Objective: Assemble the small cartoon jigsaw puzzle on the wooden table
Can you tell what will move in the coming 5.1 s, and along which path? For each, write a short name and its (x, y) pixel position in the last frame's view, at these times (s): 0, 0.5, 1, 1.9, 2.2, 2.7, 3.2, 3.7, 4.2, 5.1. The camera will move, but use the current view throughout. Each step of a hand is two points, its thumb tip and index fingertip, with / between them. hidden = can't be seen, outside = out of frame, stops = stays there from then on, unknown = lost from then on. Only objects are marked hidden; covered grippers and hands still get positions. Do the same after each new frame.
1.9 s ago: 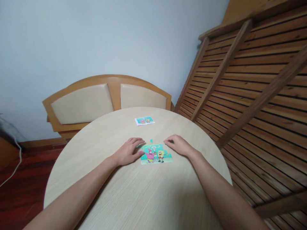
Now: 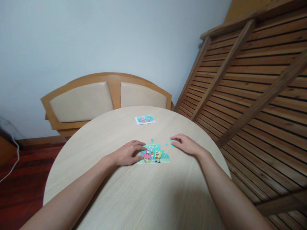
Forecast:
small turquoise puzzle piece: (171, 140) (171, 141) (165, 142) (163, 144) (163, 143) (163, 143) stops
small turquoise puzzle piece: hidden hidden hidden hidden hidden hidden hidden hidden (171, 145) (163, 144)
right hand: (172, 143)/(170, 140) (171, 144)/(171, 142) (166, 143)/(164, 143) (165, 144)/(161, 142) (164, 144)/(160, 141) (164, 147)/(160, 142) (163, 147)/(163, 148) (168, 143)/(167, 141) (172, 146)/(170, 144) (163, 144)/(162, 144)

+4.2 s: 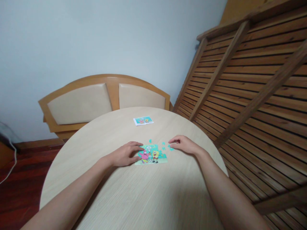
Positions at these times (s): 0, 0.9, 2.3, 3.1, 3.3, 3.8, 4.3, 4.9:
small turquoise puzzle piece: (169, 146) (161, 144) (171, 141) (171, 142) (171, 142) hidden hidden hidden
small turquoise puzzle piece: hidden hidden hidden (175, 146) (172, 144) (162, 144) (159, 144) (159, 145)
right hand: (170, 146)/(169, 144) (161, 145)/(160, 145) (173, 141)/(172, 140) (176, 147)/(174, 146) (174, 146)/(173, 146) (162, 143)/(161, 144) stops

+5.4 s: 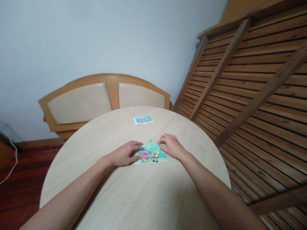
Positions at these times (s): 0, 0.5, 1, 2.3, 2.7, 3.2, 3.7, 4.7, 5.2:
right hand: (159, 145)/(158, 145) (163, 143)/(162, 142) (164, 143)/(164, 142) (163, 145)/(162, 145) (164, 150)/(163, 148) (166, 152)/(162, 148) (165, 151)/(164, 149) (170, 151)/(169, 150) (172, 150)/(169, 149)

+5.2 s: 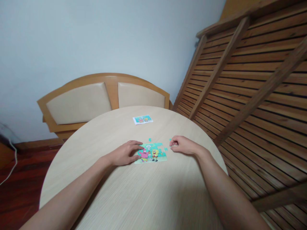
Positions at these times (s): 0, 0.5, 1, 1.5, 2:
small turquoise puzzle piece: (171, 147) (165, 146) (168, 141) (165, 144) (164, 146)
right hand: (173, 150)/(171, 148) (167, 149)/(164, 148) (168, 142)/(167, 142) (166, 143)/(163, 144) (164, 145)/(161, 138)

